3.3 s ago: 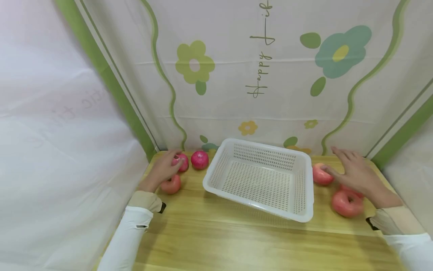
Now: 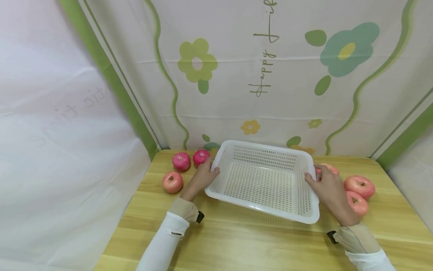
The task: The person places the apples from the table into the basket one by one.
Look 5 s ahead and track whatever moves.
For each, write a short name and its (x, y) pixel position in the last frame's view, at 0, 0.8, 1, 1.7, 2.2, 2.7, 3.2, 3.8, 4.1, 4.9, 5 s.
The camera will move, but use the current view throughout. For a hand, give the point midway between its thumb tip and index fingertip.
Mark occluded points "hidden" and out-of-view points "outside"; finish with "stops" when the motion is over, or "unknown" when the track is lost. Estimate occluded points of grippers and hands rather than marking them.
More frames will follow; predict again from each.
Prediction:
left hand: (218, 163) (213, 170) (212, 172) (211, 175) stops
right hand: (312, 170) (309, 171) (308, 172) (307, 175) (307, 174) (305, 175) (312, 169) (321, 165) (321, 166) (317, 170) (317, 170)

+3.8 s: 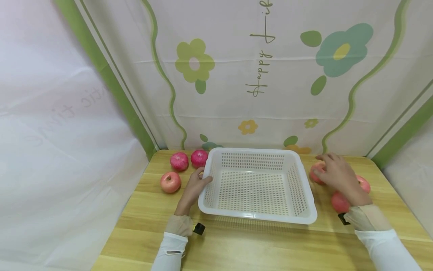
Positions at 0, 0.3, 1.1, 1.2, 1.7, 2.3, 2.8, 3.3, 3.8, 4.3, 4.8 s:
red apple: (321, 173) (321, 173) (320, 172) (320, 172) (320, 172) (320, 171) (320, 172) (320, 171) (320, 169) (319, 167) (319, 164)

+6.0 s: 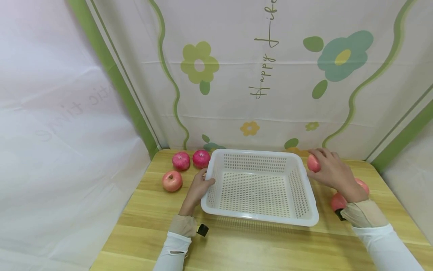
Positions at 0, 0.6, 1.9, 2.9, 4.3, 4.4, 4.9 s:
red apple: (317, 163) (315, 161) (304, 157) (295, 158) (282, 159) (281, 159) (278, 159)
right hand: (309, 161) (309, 159) (300, 156) (291, 159) (277, 159) (276, 159) (273, 160)

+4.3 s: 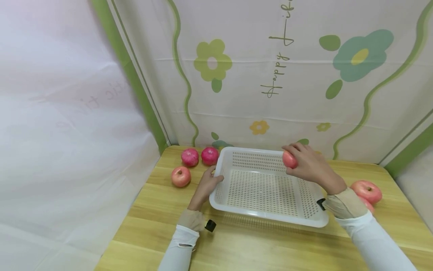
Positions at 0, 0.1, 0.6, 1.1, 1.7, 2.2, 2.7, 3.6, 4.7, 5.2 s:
red apple: (292, 159) (291, 159) (288, 159) (284, 160) (277, 160) (272, 161) (268, 161) (261, 162) (255, 163) (251, 163)
right hand: (287, 159) (286, 159) (283, 160) (277, 161) (271, 162) (266, 162) (261, 162) (255, 164) (248, 164) (245, 165)

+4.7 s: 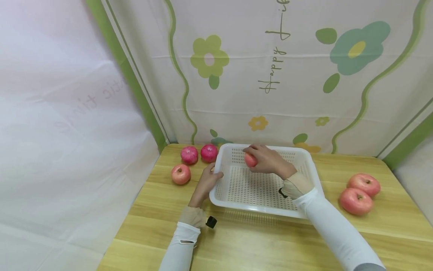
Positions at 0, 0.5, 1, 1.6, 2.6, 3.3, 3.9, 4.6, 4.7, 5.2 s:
red apple: (254, 159) (250, 159) (246, 160) (242, 162) (238, 167) stops
right hand: (247, 160) (244, 161) (240, 162) (236, 164) (233, 169) stops

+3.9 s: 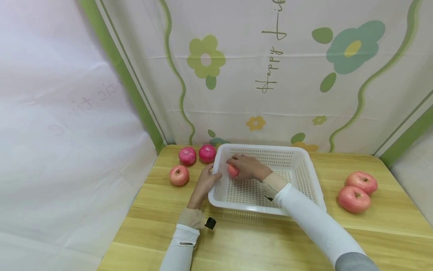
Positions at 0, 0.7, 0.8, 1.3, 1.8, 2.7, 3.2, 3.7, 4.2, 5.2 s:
right hand: (230, 172) (230, 172) (230, 172) (231, 171) (235, 170) (253, 163) (261, 162) (270, 161) (276, 161) (293, 158)

